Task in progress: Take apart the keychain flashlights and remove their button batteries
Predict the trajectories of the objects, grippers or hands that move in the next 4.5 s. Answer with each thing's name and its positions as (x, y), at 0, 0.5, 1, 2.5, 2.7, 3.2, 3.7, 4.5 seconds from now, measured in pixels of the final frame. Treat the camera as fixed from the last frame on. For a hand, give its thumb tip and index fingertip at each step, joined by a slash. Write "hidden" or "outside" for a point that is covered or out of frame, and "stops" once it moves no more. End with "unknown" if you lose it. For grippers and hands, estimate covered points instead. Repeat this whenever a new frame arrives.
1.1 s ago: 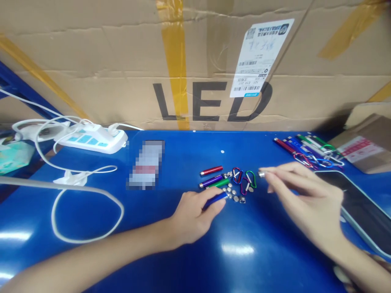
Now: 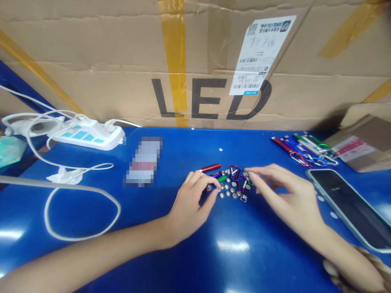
blue flashlight body: (208, 189) (217, 199) hidden hidden hidden hidden (220, 186) (220, 186)
red carabiner clip: (299, 159) (299, 159) (299, 159) (299, 159) (299, 159) (299, 159) (292, 159) (281, 158)
left hand: (214, 188)/(220, 190) (214, 196)/(221, 199) (211, 194)/(222, 198) (215, 198)/(225, 200) (214, 199)/(225, 201) (215, 200)/(225, 205) (221, 212)/(232, 222) (210, 188)/(208, 206)
right hand: (251, 176)/(245, 173) (245, 171)/(241, 169) (249, 205)/(243, 198) (237, 211)/(230, 212) (240, 205)/(231, 206) (255, 178)/(247, 176) (276, 162)/(293, 149) (274, 164)/(278, 156)

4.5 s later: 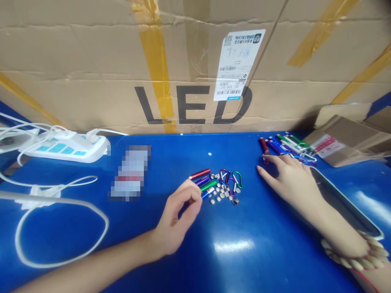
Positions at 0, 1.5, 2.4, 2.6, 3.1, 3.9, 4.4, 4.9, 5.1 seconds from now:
left hand: (198, 198)/(196, 217) (192, 186)/(188, 191) stops
right hand: (260, 166)/(263, 158) (252, 170)/(248, 163) (248, 186)/(243, 177) (247, 188)/(243, 180) (248, 189)/(243, 183) (249, 190)/(247, 179) (255, 204)/(249, 189) (255, 203)/(251, 191) (256, 204)/(252, 192)

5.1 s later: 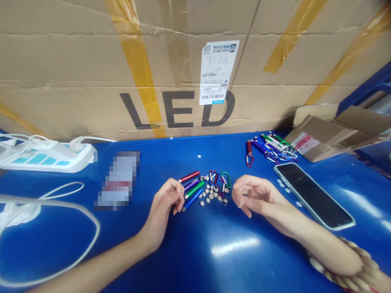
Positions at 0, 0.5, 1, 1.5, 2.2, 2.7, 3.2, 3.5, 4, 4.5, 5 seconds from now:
red flashlight body: (249, 148) (249, 148) (249, 148) (249, 148) (249, 148) (249, 148) (249, 148) (249, 148) (249, 148) (229, 162) (199, 227)
red carabiner clip: (249, 161) (249, 161) (249, 161) (249, 161) (249, 161) (249, 161) (249, 161) (249, 161) (250, 162) (249, 164) (215, 232)
silver flashlight end cap: hidden hidden hidden hidden hidden hidden hidden hidden hidden (241, 160) (209, 218)
left hand: (181, 191)/(178, 197) (181, 190)/(178, 196) (181, 190)/(179, 197) (180, 190)/(178, 197) (181, 190)/(179, 197) (180, 189)/(179, 197) (180, 189)/(178, 197) (180, 191)/(177, 197) (182, 194)/(178, 197) (182, 195)/(180, 200) (209, 226)/(210, 231)
right hand: (238, 203)/(234, 192) (230, 199)/(220, 184) (229, 202)/(219, 186) (226, 202)/(218, 189) (235, 206)/(232, 202) (234, 204)/(227, 194) (243, 177)/(234, 168) (245, 167)/(247, 160) (247, 166)/(250, 163) (251, 158)/(242, 167) (219, 215)/(213, 222)

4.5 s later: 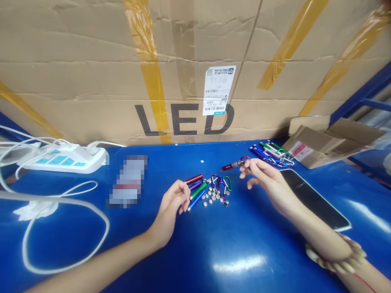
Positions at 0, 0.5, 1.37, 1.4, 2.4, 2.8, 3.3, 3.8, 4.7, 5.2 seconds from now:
red flashlight body: (230, 166) (203, 221) (193, 215) (193, 215) (194, 215) (195, 218) (198, 222) (195, 219) (198, 227) (196, 221)
red carabiner clip: (245, 162) (218, 207) (214, 206) (214, 206) (214, 197) (212, 204) (212, 209) (215, 207) (214, 214) (212, 208)
silver flashlight end cap: (240, 164) (212, 213) (201, 208) (201, 208) hidden hidden hidden hidden hidden hidden
left hand: (187, 193)/(186, 198) (212, 221)/(213, 226) (206, 209)/(213, 202) (206, 209)/(212, 202) (207, 211)/(213, 210) (209, 214)/(216, 214) (210, 220)/(214, 204) (204, 210)/(200, 225) (206, 216)/(197, 236) (208, 213)/(203, 228)
right hand: (249, 162)/(242, 170) (221, 209)/(216, 216) (215, 205)/(204, 201) (214, 206)/(204, 200) (216, 202)/(211, 212) (212, 216)/(202, 209) (212, 228)/(203, 219) (213, 219)/(205, 209) (214, 223)/(210, 222) (215, 219)/(203, 216)

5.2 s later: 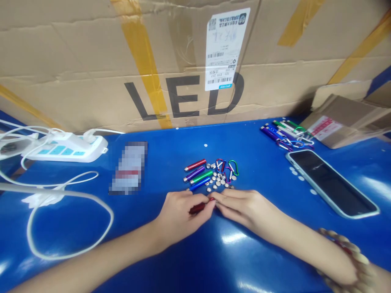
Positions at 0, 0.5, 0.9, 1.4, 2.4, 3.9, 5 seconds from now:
red flashlight body: (198, 208) (197, 202) (200, 204) (200, 203) (198, 203) (201, 204) (205, 202)
red carabiner clip: (213, 200) (215, 190) (215, 190) (214, 187) (214, 187) (233, 162) (231, 165)
left hand: (211, 200)/(206, 215) (208, 196)/(216, 192) (209, 199)/(221, 194) (210, 198)/(216, 200) (208, 195)/(213, 195) (209, 200)/(210, 199) (216, 202)/(208, 203)
right hand: (219, 207)/(206, 202) (221, 191)/(209, 187) (219, 188)/(223, 205) (217, 185)/(225, 204) (218, 196)/(205, 186) (237, 164)/(231, 154) (212, 196)/(210, 197)

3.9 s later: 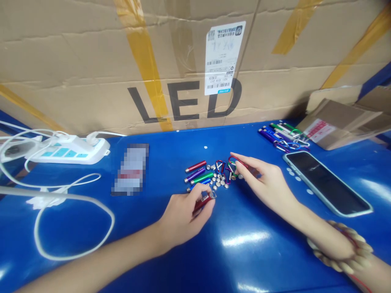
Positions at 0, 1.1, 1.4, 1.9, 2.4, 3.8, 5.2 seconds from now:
red flashlight body: (202, 203) (206, 202) (206, 201) (206, 201) (204, 200) (202, 190) (207, 190)
silver flashlight end cap: (213, 195) (214, 199) (214, 198) (214, 197) (213, 196) (216, 186) (220, 189)
left hand: (210, 200)/(211, 199) (217, 201)/(209, 203) (217, 201)/(208, 204) (216, 198)/(207, 204) (215, 198)/(207, 201) (206, 189)/(209, 174) (204, 197)/(216, 202)
right hand: (236, 164)/(230, 155) (213, 195)/(210, 196) (216, 193)/(214, 198) (218, 190)/(214, 196) (214, 194)/(210, 196) (221, 183)/(217, 183) (226, 191)/(220, 191)

